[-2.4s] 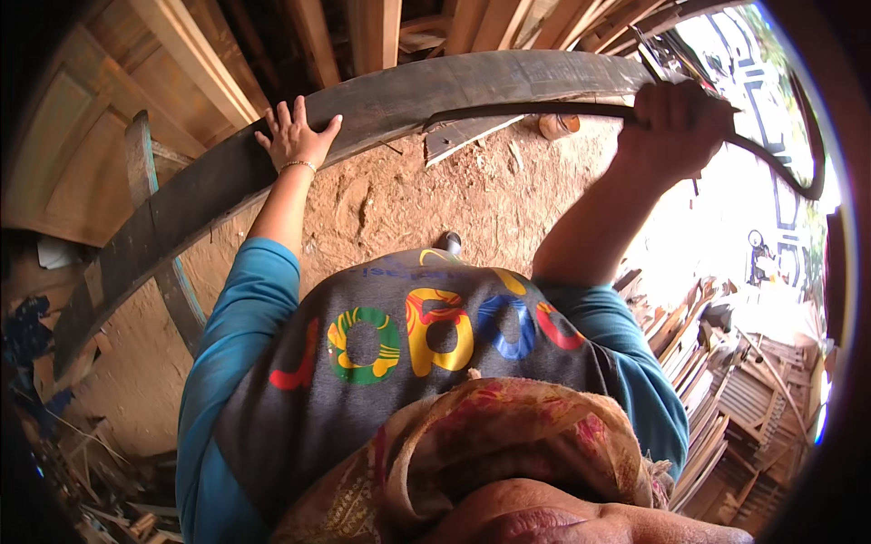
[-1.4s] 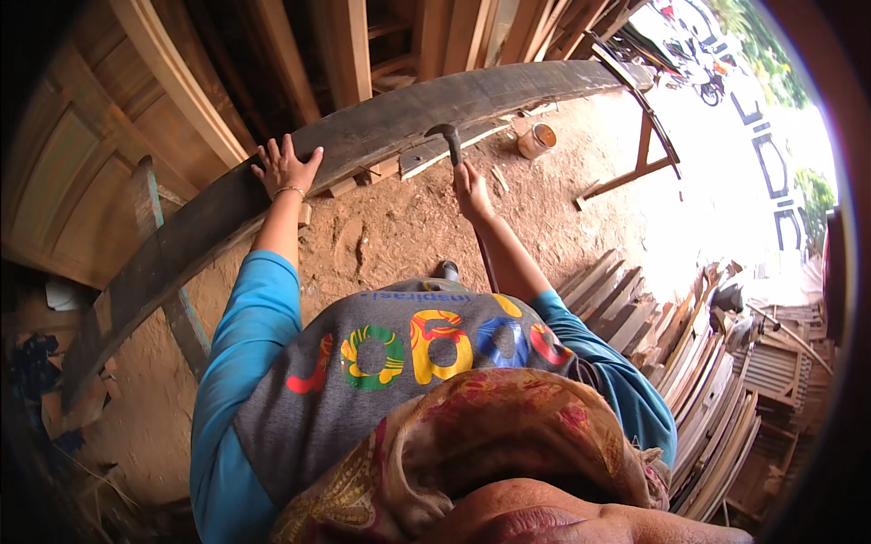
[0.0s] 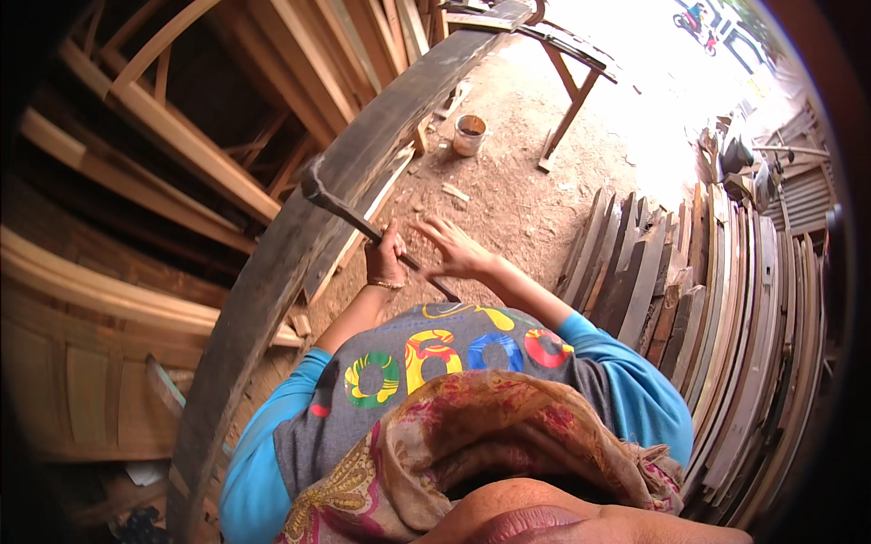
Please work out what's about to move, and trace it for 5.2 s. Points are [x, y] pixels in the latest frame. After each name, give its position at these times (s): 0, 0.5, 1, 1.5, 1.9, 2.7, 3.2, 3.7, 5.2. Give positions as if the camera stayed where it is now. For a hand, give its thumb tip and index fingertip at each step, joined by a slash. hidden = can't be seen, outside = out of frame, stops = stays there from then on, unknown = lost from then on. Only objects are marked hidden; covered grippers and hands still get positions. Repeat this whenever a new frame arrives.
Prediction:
black steel crowbar: [381, 242] [468, 181] [542, 189] [571, 163] [546, 129] [548, 114] stops
short wooden board with holes: [476, 20] [476, 20] [476, 20] [476, 20] [476, 20] [476, 20] [474, 20] [468, 25] [596, 93]
left hand: [393, 221]/[392, 244] [483, 153]/[487, 167] [470, 100]/[462, 91] [468, 69]/[451, 51] [460, 80]/[431, 54] [464, 81]/[434, 53] [474, 74]/[443, 48] [469, 79]/[446, 52] [581, 67]/[582, 58]
right hand: [422, 278]/[414, 226] [528, 272]/[530, 273] [557, 249]/[556, 258] [581, 169]/[586, 177] [552, 130]/[552, 132] [554, 116]/[551, 117] [496, 39]/[487, 20] [496, 44]/[481, 23] [606, 116]/[611, 109]

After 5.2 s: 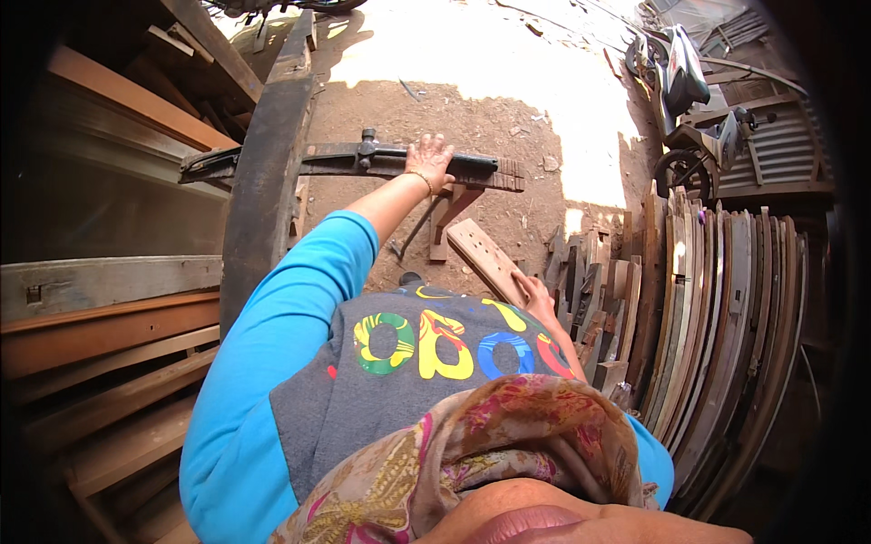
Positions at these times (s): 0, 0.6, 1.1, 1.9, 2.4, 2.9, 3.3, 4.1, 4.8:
long dark wooden beam: [253, 252] [253, 252] [253, 252] [253, 252] [253, 252] [253, 252] [266, 421] [282, 439] [263, 400]
short wooden board with holes: [487, 261] [525, 174] [485, 156] [484, 170] stops
hammer with black pipe handle: [425, 158] [433, 147] [379, 249] [304, 340] [363, 318] [350, 261] [323, 258] [314, 227] [303, 267]
left hand: [450, 177]/[450, 148] [426, 154]/[440, 134] [383, 256]/[382, 228] [327, 337]/[301, 317] [357, 331]/[352, 315] [244, 527]/[243, 535] [298, 542]/[303, 524] [312, 527]/[307, 499] [287, 522]/[289, 509]
right hand: [506, 316]/[517, 273] [512, 220]/[540, 188] [479, 194]/[508, 158] [355, 163]/[358, 156] [340, 288]/[344, 298] [336, 232]/[340, 239] [290, 226]/[291, 224] [289, 207]/[291, 211] [273, 244]/[283, 236]

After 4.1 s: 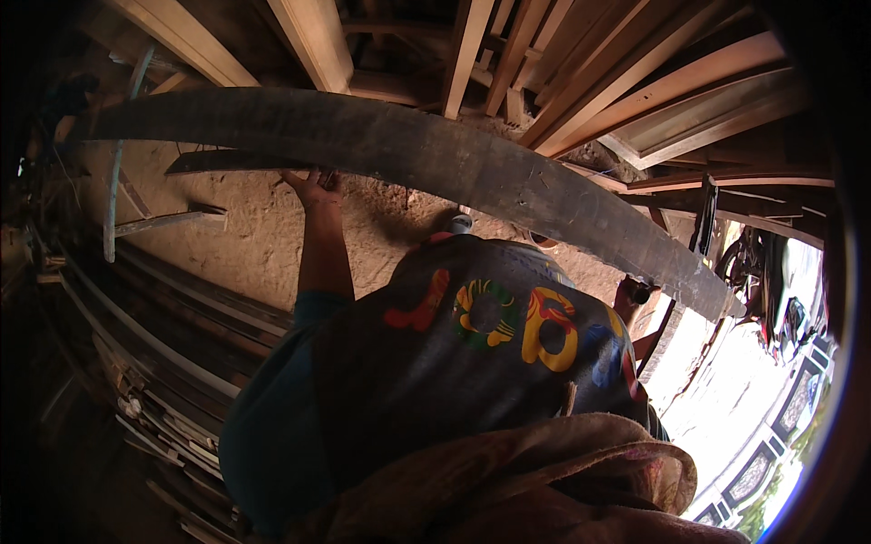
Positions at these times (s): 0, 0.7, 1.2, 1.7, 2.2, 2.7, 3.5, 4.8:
long dark wooden beam: [415, 150] [493, 172] [493, 191] [494, 154] [493, 165] [445, 149] [525, 169] [563, 177]
hammer with black pipe handle: [638, 292] [663, 305] [665, 324] [673, 305] [678, 315] [646, 311] [676, 392] [696, 417]
left hand: [277, 168]/[316, 161] [288, 130]/[301, 129] [291, 129]/[304, 139] [279, 92]/[292, 108] [293, 90]/[306, 109] [333, 67]/[338, 82] [573, 222]/[587, 204] [567, 188]/[575, 161]
right hand: [662, 284]/[652, 272] [654, 272]/[644, 264] [653, 292]/[644, 282] [658, 262]/[652, 259] [659, 272]/[656, 279] [663, 285]/[658, 278] [635, 354]/[631, 356] [656, 361]/[657, 358]

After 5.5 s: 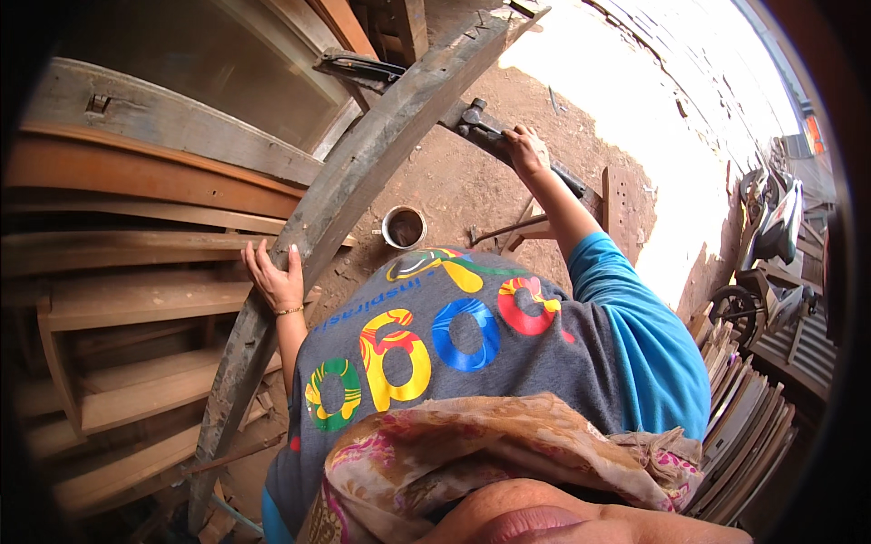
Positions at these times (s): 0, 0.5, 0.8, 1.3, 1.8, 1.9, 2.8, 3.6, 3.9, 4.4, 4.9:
black steel crowbar: [510, 227] [510, 227] [510, 227] [510, 227] [510, 227] [510, 227] [510, 227] [510, 227] [512, 227] [496, 226] [491, 234]
short wooden board with holes: [621, 207] [621, 207] [621, 207] [621, 207] [621, 207] [624, 222] [454, 42] stops
left hand: [293, 248]/[263, 240] [299, 244]/[272, 236] [306, 246]/[275, 234] [312, 244]/[278, 229] [317, 241]/[281, 224] [317, 243]/[282, 226] [323, 242]/[276, 224] [313, 252]/[268, 233] [308, 261]/[263, 241] [311, 265]/[266, 244] [411, 282]/[394, 226]
right hand: [502, 143]/[503, 137] [507, 137]/[511, 129] [503, 141]/[513, 124] [513, 140]/[512, 128] [604, 220]/[649, 210] [604, 241]/[644, 229] [464, 74]/[489, 41] [473, 271]/[480, 242] [527, 211]/[524, 219] [487, 219]/[492, 218] [471, 221]/[478, 233]

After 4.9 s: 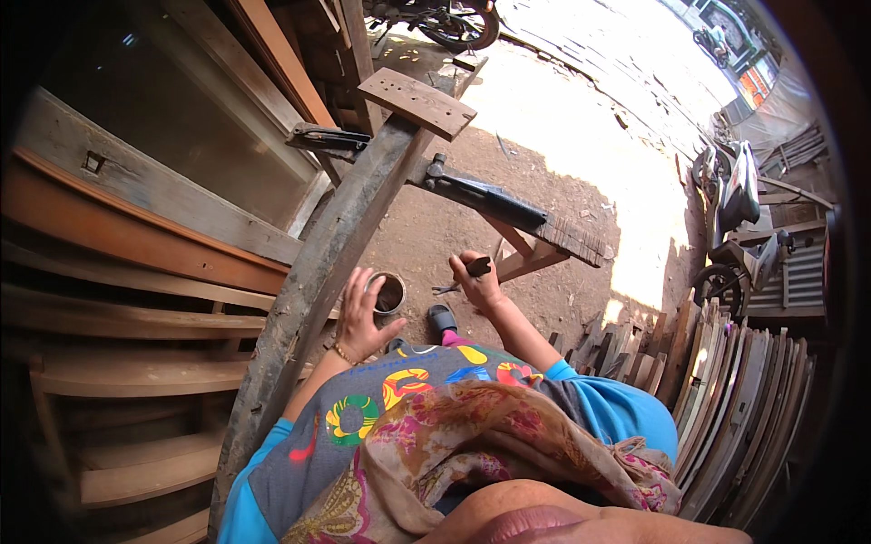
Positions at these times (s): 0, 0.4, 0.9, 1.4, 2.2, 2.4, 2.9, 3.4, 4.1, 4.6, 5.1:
black steel crowbar: [470, 273] [508, 223] [494, 90] [453, 8] [440, 2] outside [420, 2] outside outside outside [395, 5]
left hand: [406, 325]/[382, 276] [482, 282]/[468, 275] [349, 276]/[306, 214] [330, 298]/[284, 279] [334, 292]/[284, 279] [324, 295]/[284, 281] [302, 295]/[289, 287] [298, 293]/[291, 282] [315, 289]/[290, 280] [304, 298]/[289, 287] [322, 282]/[292, 274]
right hand: [449, 262]/[457, 273] [531, 189]/[527, 165] unknown

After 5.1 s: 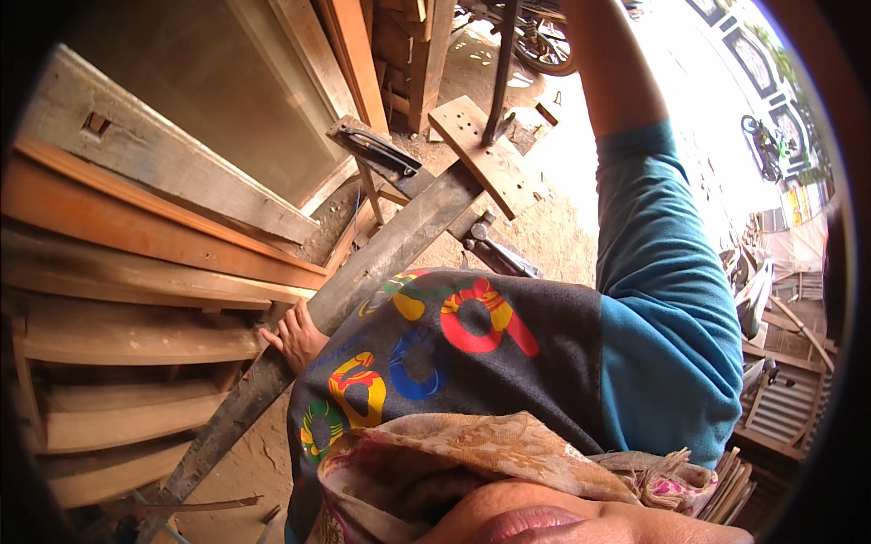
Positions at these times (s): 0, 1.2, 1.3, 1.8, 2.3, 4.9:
black steel crowbar: [506, 44] [580, 68] [568, 67] [543, 46] [541, 47] hidden
short wooden board with holes: [486, 155] [495, 147] [497, 147] [499, 149] [497, 148] [474, 170]
left hand: [329, 317]/[299, 300] [497, 195]/[455, 130] [497, 195]/[454, 129] [496, 185]/[451, 134] [494, 186]/[450, 134] [295, 168]/[239, 144]

